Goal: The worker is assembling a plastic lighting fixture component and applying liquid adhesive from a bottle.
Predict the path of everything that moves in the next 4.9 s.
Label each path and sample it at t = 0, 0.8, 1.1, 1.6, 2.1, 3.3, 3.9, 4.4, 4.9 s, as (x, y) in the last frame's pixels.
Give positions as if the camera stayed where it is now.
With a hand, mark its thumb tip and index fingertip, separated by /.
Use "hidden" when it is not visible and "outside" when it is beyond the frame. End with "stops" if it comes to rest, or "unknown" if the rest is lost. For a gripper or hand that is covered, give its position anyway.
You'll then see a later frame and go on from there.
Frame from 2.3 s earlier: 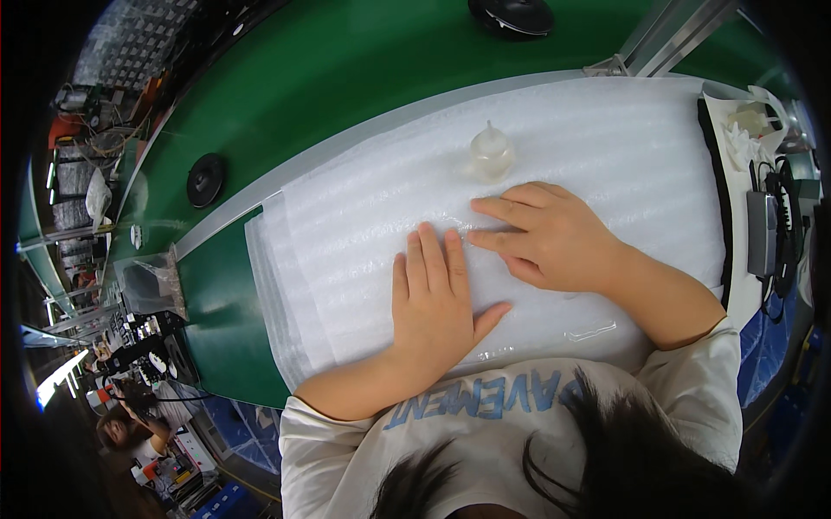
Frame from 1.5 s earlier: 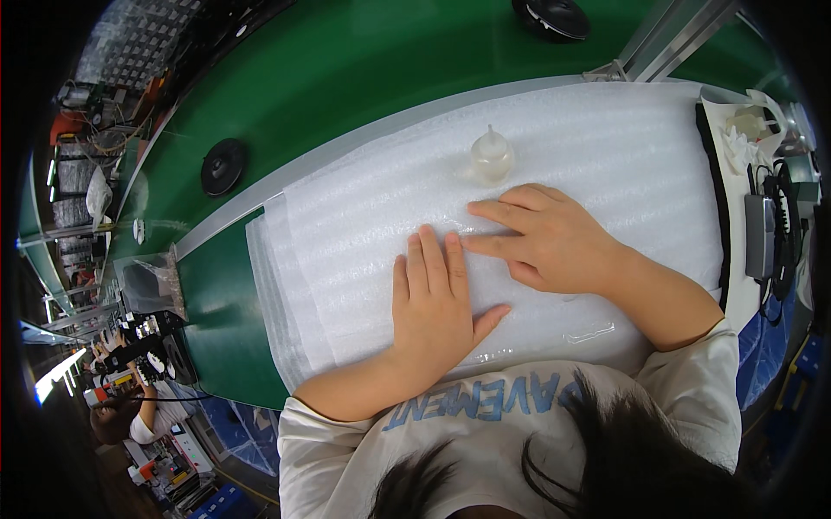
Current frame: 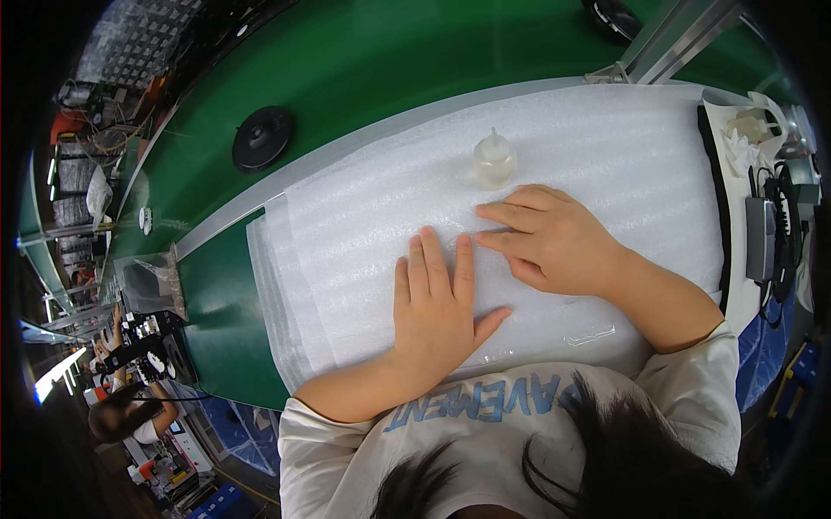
right hand: (514, 256)/(489, 240) (511, 253)/(489, 238) (511, 253)/(486, 232) (512, 252)/(484, 231) (513, 255)/(485, 236) (512, 272)/(476, 234) (514, 278)/(473, 237) (503, 287)/(465, 243) (488, 278)/(459, 249)

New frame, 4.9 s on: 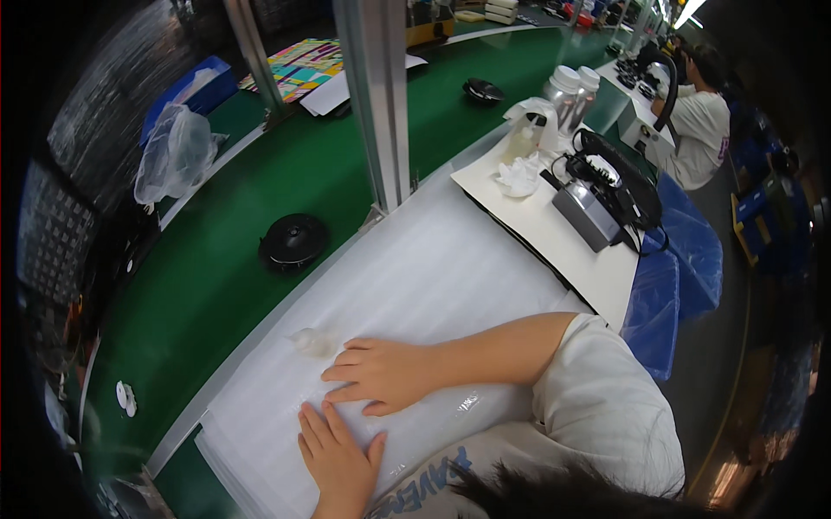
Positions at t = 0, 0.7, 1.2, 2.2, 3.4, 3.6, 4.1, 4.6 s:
translucent glue bottle with nozzle: (317, 343) (317, 343) (317, 343) (331, 322) (424, 310) (531, 245) (345, 205) (282, 279)
white plastic fixture component with red wire: (126, 398) (126, 398) (126, 398) (126, 398) (155, 345) (159, 342) (167, 320) (212, 381)
left hand: (380, 439)/(322, 406) (381, 432)/(333, 396) (388, 423)/(338, 388) (395, 416)/(355, 391) (164, 347)/(151, 357) (169, 329)/(154, 345) (185, 322)/(168, 306) (254, 378)/(200, 364)
right hand: (369, 412)/(334, 403) (359, 365)/(344, 370) (356, 353)/(313, 345) (369, 347)/(327, 337) (395, 344)/(409, 294) (535, 265)/(501, 219) (334, 246)/(339, 195) (262, 327)/(269, 239)

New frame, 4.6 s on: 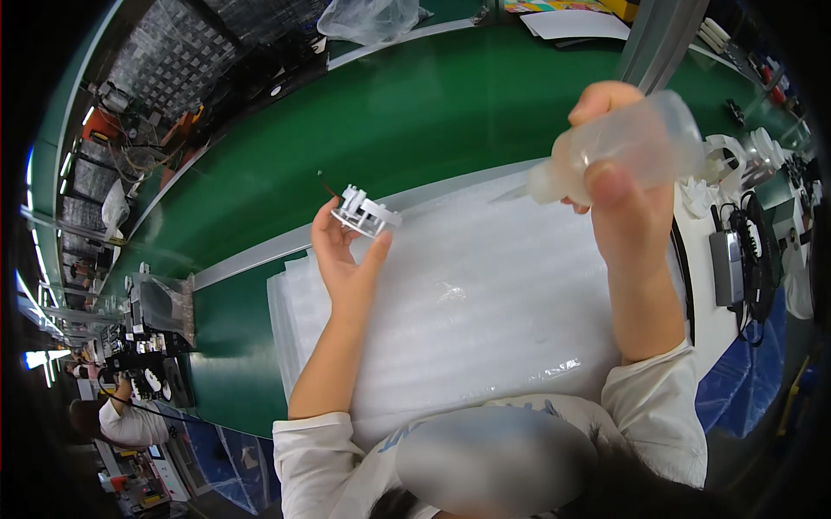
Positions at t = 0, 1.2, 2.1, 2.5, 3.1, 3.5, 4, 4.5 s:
translucent glue bottle with nozzle: (621, 149) (503, 254) (495, 266) (503, 284) (501, 268) (501, 278) stops
white plastic fixture component with red wire: (364, 214) (444, 258) (445, 253) (443, 254) (448, 255) (449, 254) (453, 256) (455, 258)
left hand: (389, 236)/(335, 196) (450, 316)/(447, 286) (451, 311)/(438, 261) (451, 310)/(443, 275) (461, 310)/(453, 285) (463, 307)/(455, 285) (463, 310)/(457, 287) (465, 309)/(461, 293)
right hand: (601, 177)/(566, 107) (489, 355)/(512, 247) (474, 321)/(505, 263) (482, 352)/(522, 284) (486, 349)/(516, 265) (479, 319)/(515, 272) stops

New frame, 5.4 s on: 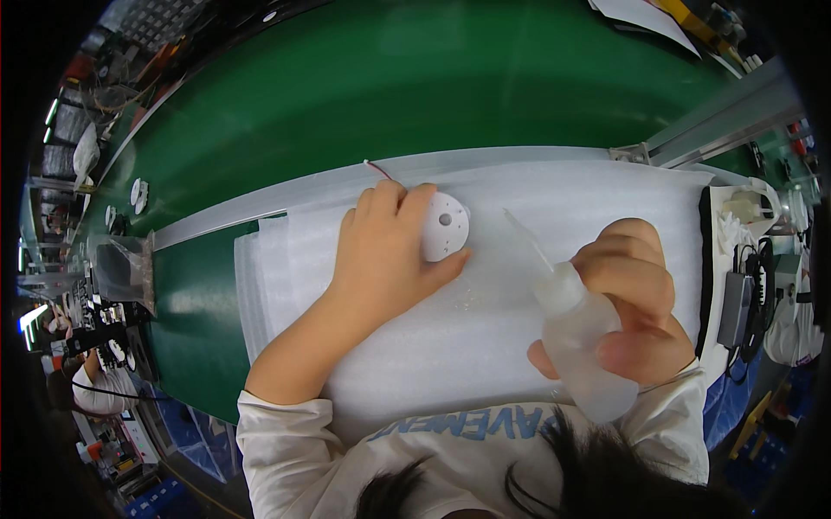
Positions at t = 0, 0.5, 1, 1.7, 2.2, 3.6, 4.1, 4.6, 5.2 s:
translucent glue bottle with nozzle: (584, 344) (510, 351) (495, 350) (490, 353) (494, 354) (507, 360) (517, 339) (627, 231) (637, 382)
white plastic fixture component with red wire: (439, 226) (414, 227) (414, 227) (414, 227) (414, 227) (414, 227) (414, 227) (437, 228) (484, 262)
left hand: (450, 252)/(437, 182) (441, 317)/(466, 288) (440, 323)/(457, 306) (439, 335)/(456, 317) (447, 333)/(462, 314) (366, 277)/(381, 267) (408, 183)/(385, 175) (454, 256)/(424, 192) (477, 318)/(483, 284)
right hand: (519, 345)/(593, 347) (497, 360)/(497, 400) (490, 361)/(479, 396) (487, 324)/(473, 396) (489, 318)/(475, 395) (494, 340)/(482, 411) (496, 324)/(500, 385) (584, 285)/(600, 145) (552, 458)/(638, 354)

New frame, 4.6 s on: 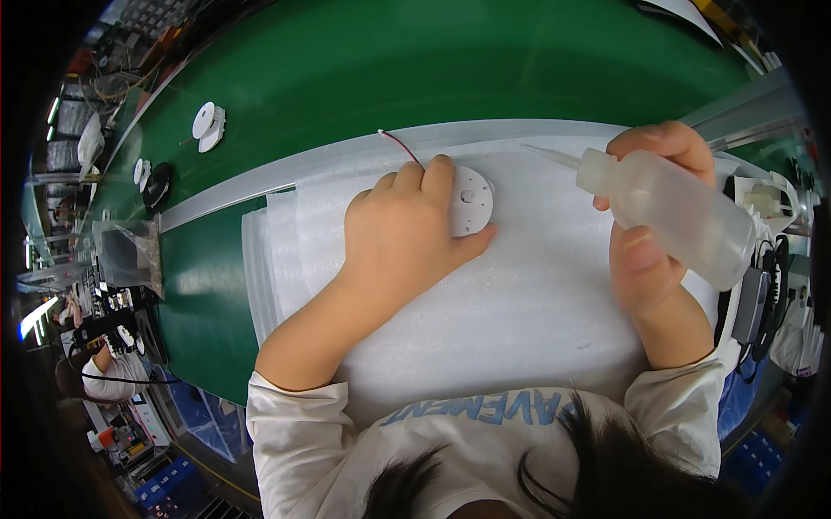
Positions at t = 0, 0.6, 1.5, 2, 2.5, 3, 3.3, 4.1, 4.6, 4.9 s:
translucent glue bottle with nozzle: (673, 214) (678, 380) (666, 374) (665, 377) (662, 379) (649, 388) (641, 390) (627, 395) stops
white plastic fixture component with red wire: (461, 201) (516, 240) (512, 240) (514, 242) (511, 240) (499, 236) (499, 233) (487, 231) (479, 226) (473, 220)
left hand: (476, 233)/(444, 164) (503, 300)/(511, 263) (496, 289)/(503, 276) (498, 290)/(499, 281) (498, 290)/(493, 281) (484, 277)/(480, 273) (500, 264)/(515, 236) (508, 309)/(450, 184) (486, 295)/(442, 188) (439, 253)/(453, 184)
right hand: (629, 270)/(641, 119) (583, 458)/(687, 352) (573, 440)/(668, 343) (579, 435)/(663, 350) (575, 446)/(657, 354) (563, 443)/(649, 369) (558, 445)/(632, 379) (556, 444)/(621, 403) (561, 435)/(617, 388) (558, 428)/(611, 377)

